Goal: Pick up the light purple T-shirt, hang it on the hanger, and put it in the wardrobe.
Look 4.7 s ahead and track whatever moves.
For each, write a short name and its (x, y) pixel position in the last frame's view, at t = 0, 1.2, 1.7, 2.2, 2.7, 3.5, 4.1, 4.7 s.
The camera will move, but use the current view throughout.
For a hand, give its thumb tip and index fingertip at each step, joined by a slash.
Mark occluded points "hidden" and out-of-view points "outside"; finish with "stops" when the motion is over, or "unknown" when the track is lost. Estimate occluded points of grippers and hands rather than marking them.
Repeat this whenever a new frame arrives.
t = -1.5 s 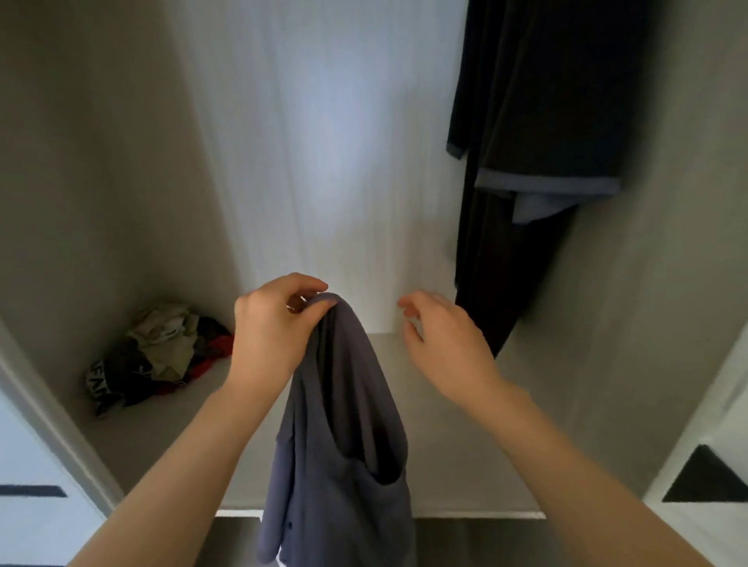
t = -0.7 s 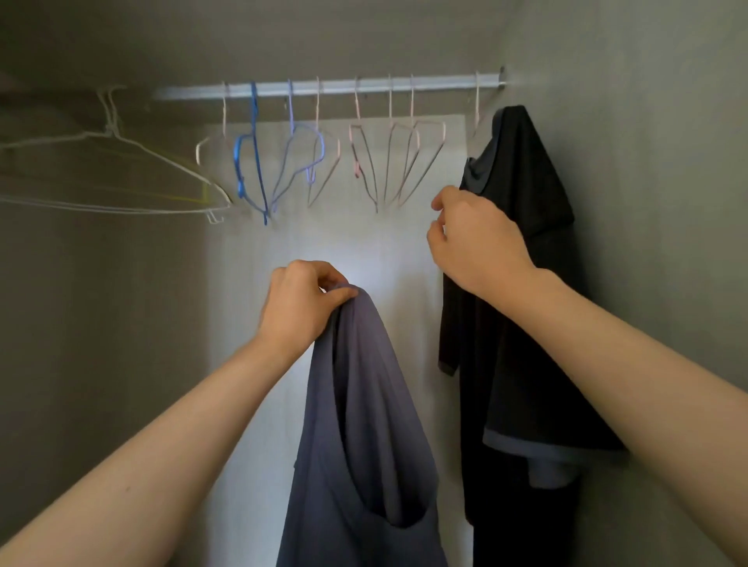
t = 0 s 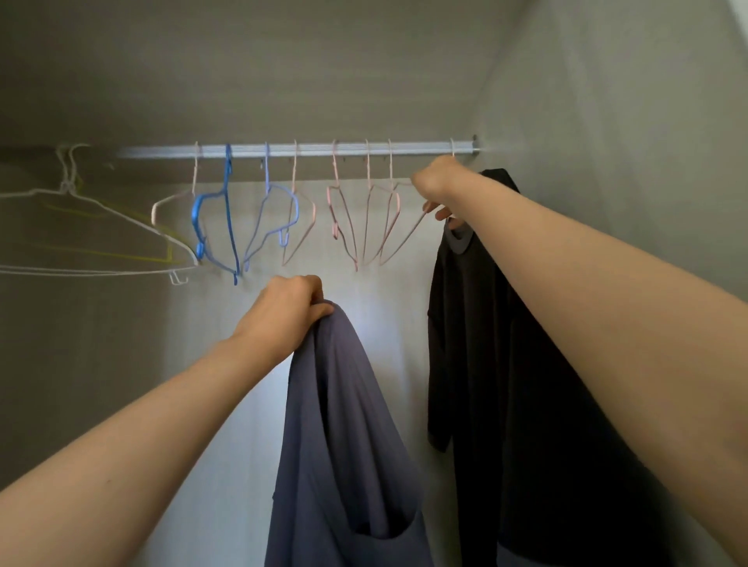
light purple T-shirt: (345, 450) (336, 473) outside outside outside outside outside outside
pink wire hanger: (403, 213) (419, 201) (452, 354) outside outside outside outside outside
left hand: (327, 300)/(313, 307) (321, 288)/(314, 297) (325, 361)/(309, 380) (192, 542)/outside outside (203, 561)/outside outside/(233, 548) (204, 551)/(214, 539)
right hand: (419, 177)/(428, 184) (432, 197)/(435, 194) (479, 367)/(462, 365) outside outside outside outside outside

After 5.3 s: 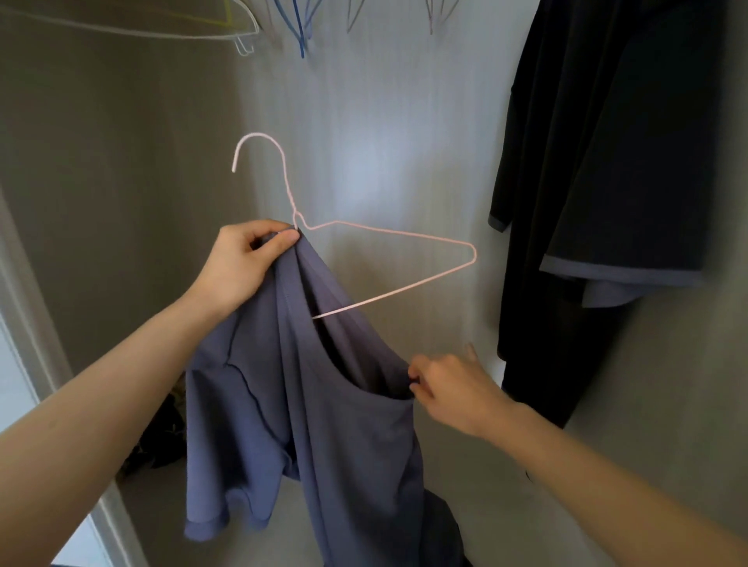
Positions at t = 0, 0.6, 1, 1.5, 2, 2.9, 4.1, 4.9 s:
light purple T-shirt: (321, 421) (331, 415) (344, 421) (367, 393) (255, 396) (314, 401) (370, 245) (582, 185)
pink wire hanger: (316, 255) (299, 265) (337, 285) (336, 234) (343, 220) (328, 242) outside outside
left hand: (293, 233)/(299, 236) (277, 252)/(287, 262) (324, 275)/(324, 281) (279, 257)/(281, 270) (275, 219)/(276, 233) (263, 239)/(256, 251) (239, 38)/(228, 67) (431, 44)/(421, 67)
right hand: (416, 381)/(415, 375) (434, 372)/(440, 373) (422, 310)/(422, 319) (468, 268)/(465, 280) (441, 303)/(434, 293) (446, 316)/(458, 320) (538, 12)/(507, 78) outside

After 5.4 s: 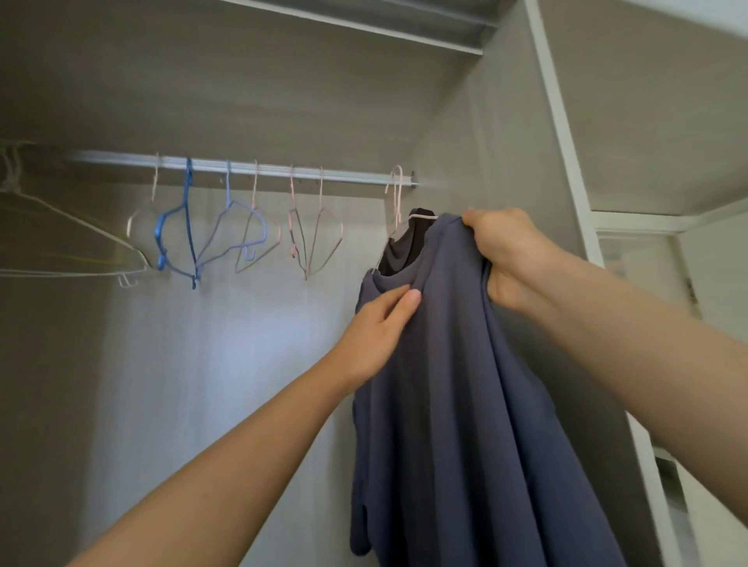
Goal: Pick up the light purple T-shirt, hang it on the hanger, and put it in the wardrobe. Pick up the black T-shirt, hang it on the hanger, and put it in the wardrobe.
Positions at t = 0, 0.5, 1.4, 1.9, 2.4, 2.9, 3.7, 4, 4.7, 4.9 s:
light purple T-shirt: (456, 409) (409, 375) (376, 371) (392, 404) (399, 478) (399, 478) hidden hidden hidden hidden
pink wire hanger: (400, 224) (376, 204) (359, 227) (368, 211) (368, 211) hidden hidden hidden hidden hidden
left hand: (420, 291)/(422, 288) (404, 323)/(377, 277) (368, 320)/(357, 334) (364, 355)/(362, 340) (334, 425)/(330, 404) outside unknown
right hand: (461, 219)/(455, 225) (406, 203)/(398, 213) (367, 237)/(371, 243) (374, 283)/(384, 260) (391, 403)/(393, 357) outside unknown

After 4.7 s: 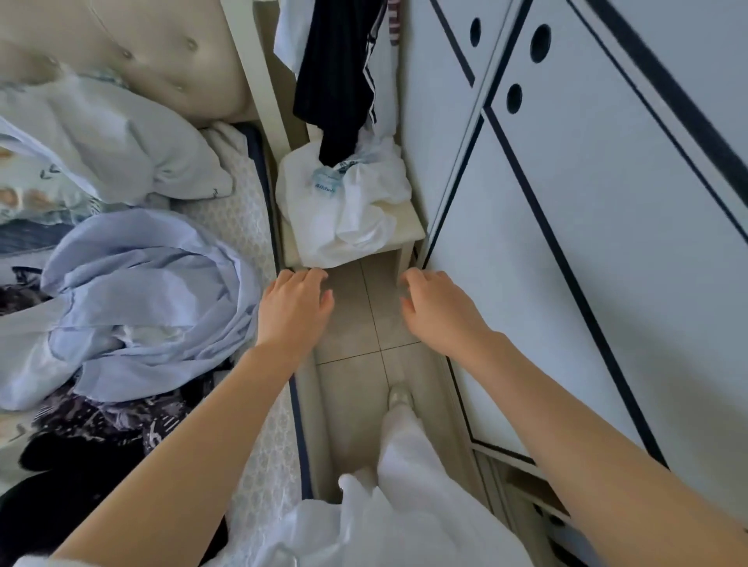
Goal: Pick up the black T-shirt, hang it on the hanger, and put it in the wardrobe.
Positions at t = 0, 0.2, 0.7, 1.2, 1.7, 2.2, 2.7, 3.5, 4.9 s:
black T-shirt with pink print: (337, 70) (337, 70) (337, 70) (337, 70) (337, 70) (348, 57) (339, 40) (341, 68) (451, 192)
left hand: (323, 290)/(321, 281) (313, 234)/(310, 227) (278, 117)/(277, 116) (286, 26)/(286, 26) outside outside outside outside outside
right hand: (405, 294)/(407, 281) (396, 229)/(400, 223) (350, 117)/(355, 114) (352, 23)/(358, 25) outside outside outside outside outside

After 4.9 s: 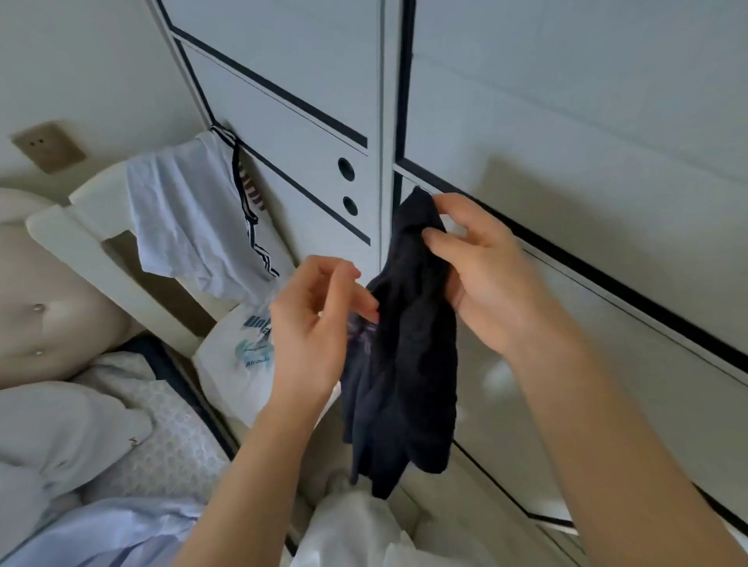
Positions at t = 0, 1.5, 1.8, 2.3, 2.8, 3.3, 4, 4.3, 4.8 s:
black T-shirt with pink print: (403, 345) (686, 556) outside outside outside outside outside hidden hidden
left hand: (348, 266)/(362, 279) (643, 442)/(624, 431) outside outside outside outside unknown
right hand: (420, 237)/(402, 217) outside outside unknown

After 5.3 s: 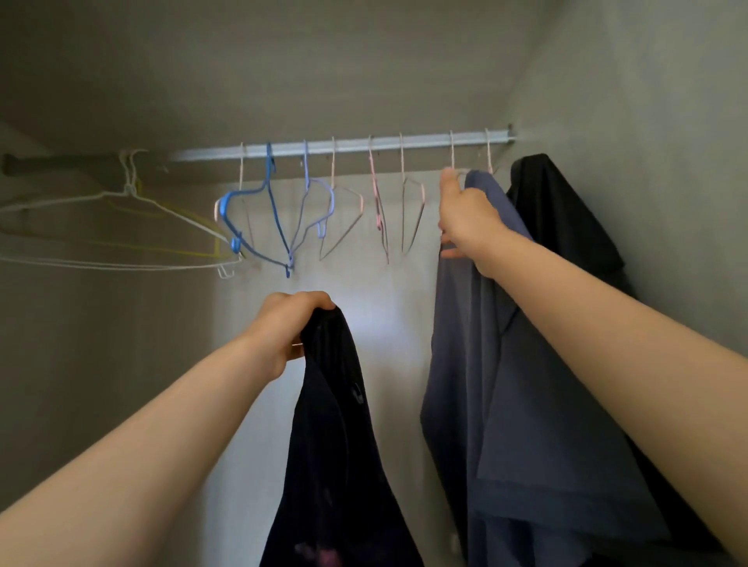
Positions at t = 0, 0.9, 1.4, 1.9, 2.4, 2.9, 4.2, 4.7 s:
black T-shirt with pink print: (333, 468) (316, 423) (315, 488) outside outside outside outside outside
pink wire hanger: (410, 207) (395, 206) (423, 195) (455, 300) (401, 508) outside outside outside
left hand: (332, 306)/(327, 311) (321, 275)/(320, 277) (333, 326)/(296, 331) (331, 393)/(298, 416) (286, 551)/(275, 555) outside (201, 558)/(214, 547) outside/(234, 563)
right hand: (445, 172)/(443, 208) (413, 188)/(413, 195) (423, 212)/(418, 222) (460, 312)/(443, 322) (431, 502)/(413, 516) (440, 536)/outside outside outside

